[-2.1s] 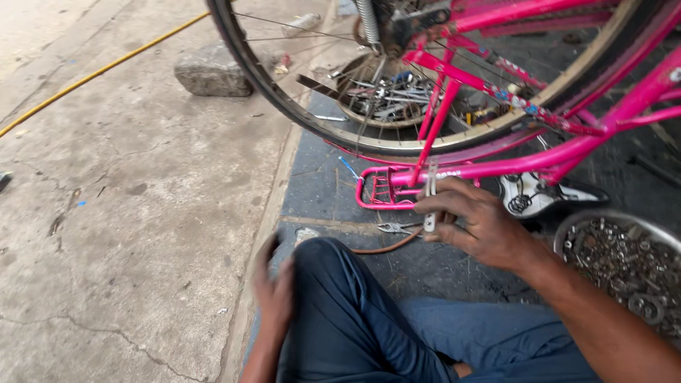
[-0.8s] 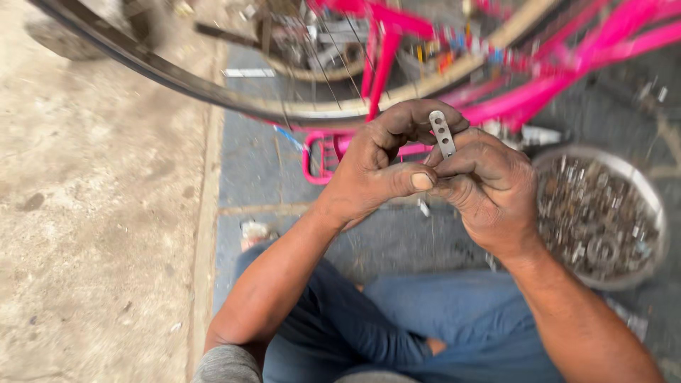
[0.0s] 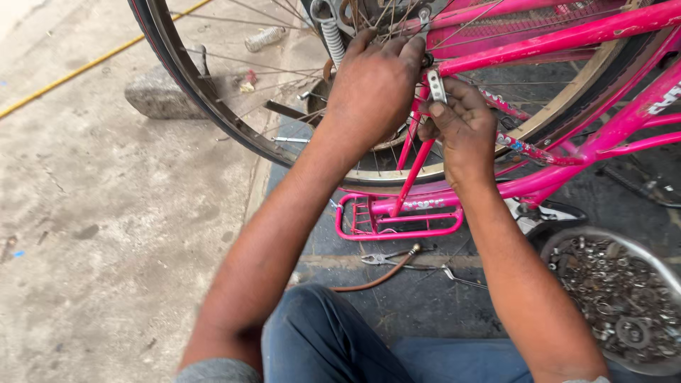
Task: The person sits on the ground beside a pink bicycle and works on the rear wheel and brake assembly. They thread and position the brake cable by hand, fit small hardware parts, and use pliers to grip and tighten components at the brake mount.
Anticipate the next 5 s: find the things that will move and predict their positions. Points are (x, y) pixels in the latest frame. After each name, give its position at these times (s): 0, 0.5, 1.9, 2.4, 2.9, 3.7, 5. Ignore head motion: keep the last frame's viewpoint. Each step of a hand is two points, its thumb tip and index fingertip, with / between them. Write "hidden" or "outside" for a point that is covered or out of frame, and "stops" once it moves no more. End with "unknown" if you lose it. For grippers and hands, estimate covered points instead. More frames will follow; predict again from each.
perforated metal strip clamp: (436, 87) (423, 77) (416, 56) (413, 61) (409, 63) (409, 66) hidden
left hand: (412, 73)/(416, 34) (405, 88)/(412, 34) unknown
right hand: (434, 104)/(439, 86) (423, 91)/(427, 81) (415, 63)/(411, 75) (413, 78)/(410, 72) (403, 79)/(408, 73) (400, 79)/(404, 82) (425, 117)/(426, 94)

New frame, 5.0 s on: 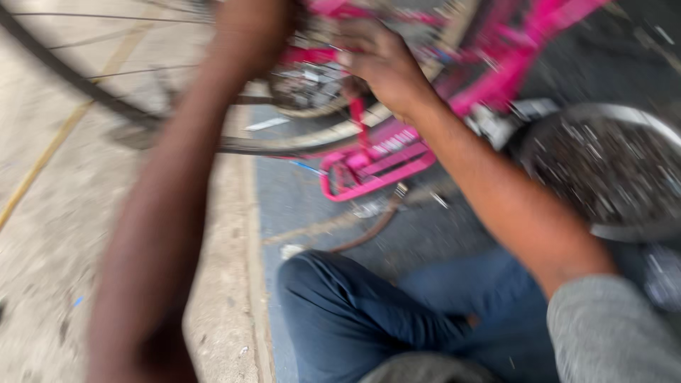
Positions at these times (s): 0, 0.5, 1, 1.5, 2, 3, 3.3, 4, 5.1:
purple-grey patterned rag: hidden (673, 280) (673, 280) (653, 274) (671, 276) (657, 270) stops
right hand: (346, 57)/(342, 32) outside (663, 293)/(659, 286) (662, 284)/(667, 280) outside (442, 185)/(441, 164) (456, 185)/(458, 174) (458, 185)/(462, 175) (458, 179)/(465, 174)

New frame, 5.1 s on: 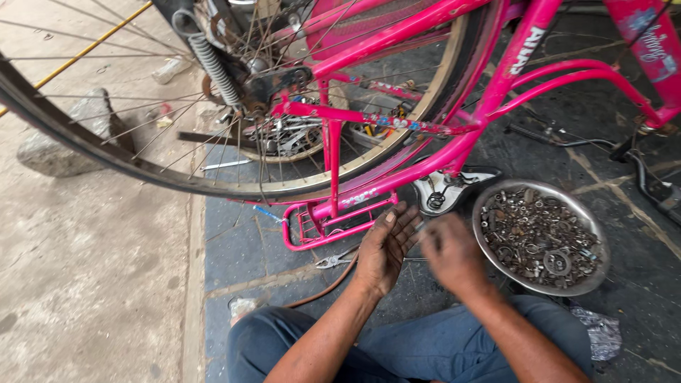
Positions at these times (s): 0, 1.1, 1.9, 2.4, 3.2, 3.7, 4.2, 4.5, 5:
small silver bolt: hidden hidden hidden (400, 201) (291, 119) (292, 116) (307, 103) (301, 86) hidden
left hand: (390, 215)/(407, 207) (405, 229)/(401, 223) (412, 220)/(407, 234) (300, 128)/(311, 144) (277, 72)/(271, 66) (280, 65)/(276, 57) (288, 66)/(282, 56) (288, 69)/(282, 56) (286, 71)/(282, 57)
right hand: (422, 233)/(427, 229) (410, 244)/(418, 237) (412, 242)/(416, 237) (407, 210)/(403, 202) (308, 117)/(291, 92) (306, 114)/(293, 94) (308, 110)/(310, 96) (307, 94)/(311, 89) (296, 83)/(301, 79)

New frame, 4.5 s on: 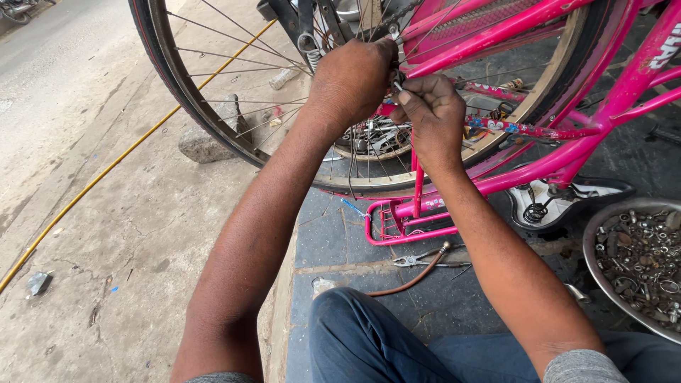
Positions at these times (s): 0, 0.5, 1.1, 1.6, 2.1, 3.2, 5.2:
perforated metal strip clamp: (396, 74) (394, 75) (392, 75) (380, 82) (354, 85) (338, 86) hidden
left hand: (388, 72)/(383, 60) (385, 74)/(383, 61) (386, 73)/(375, 69) (382, 66)/(369, 67) (357, 69)/(351, 69) (337, 62)/(329, 69) (383, 84)/(384, 52)
right hand: (404, 95)/(408, 90) (394, 84)/(399, 81) (391, 86)/(397, 67) (380, 91)/(401, 74) (361, 94)/(393, 76) (347, 96)/(382, 89) (352, 310)/(341, 295)

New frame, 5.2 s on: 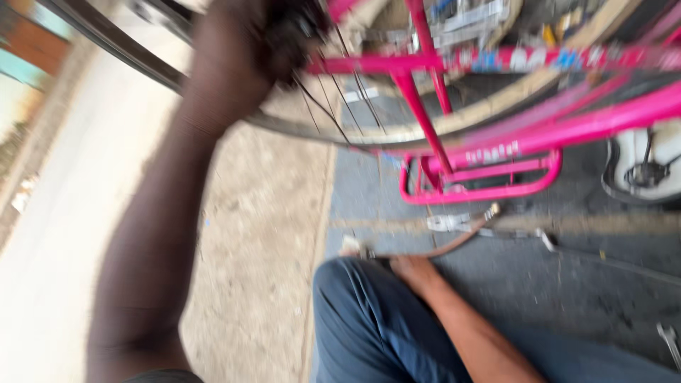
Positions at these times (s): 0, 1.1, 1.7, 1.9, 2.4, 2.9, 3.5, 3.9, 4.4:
left hand: (319, 28)/outside (311, 62)/outside (309, 43)/(296, 2) (308, 49)/(289, 9) (324, 54)/(313, 15) (320, 42)/(313, 3) (328, 34)/outside (328, 38)/(317, 11) (320, 34)/(315, 12)
right hand: (392, 260)/(384, 244) (389, 259)/(390, 258) (386, 252)/(383, 252) (368, 244)/(360, 244) (347, 110)/(338, 54) (343, 85)/(330, 15) (334, 84)/(321, 11) (359, 95)/(357, 60) (372, 132)/(370, 104)

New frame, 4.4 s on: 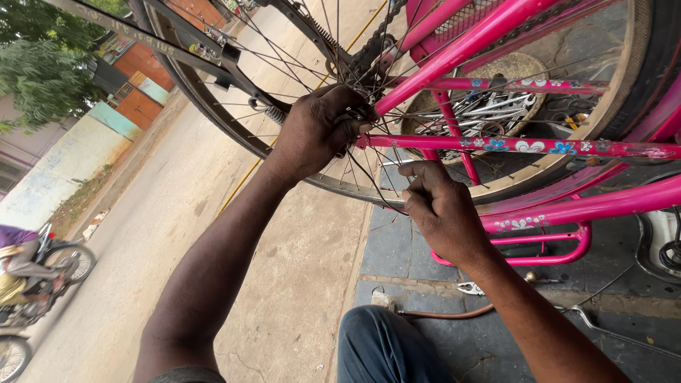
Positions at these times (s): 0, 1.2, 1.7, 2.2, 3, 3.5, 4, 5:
left hand: (368, 120)/(366, 105) (365, 128)/(358, 109) (357, 134)/(338, 105) (353, 131)/(343, 104) (356, 129)/(345, 102) (357, 127)/(346, 102) (368, 126)/(359, 89) (396, 107)/(382, 84)
right hand: (406, 196)/(405, 172) (441, 185)/(435, 167) (423, 193)/(419, 173) (431, 185)/(426, 171) (426, 189)/(418, 174) (400, 195)/(396, 149) (367, 169)/(362, 104) (396, 156)/(394, 98)

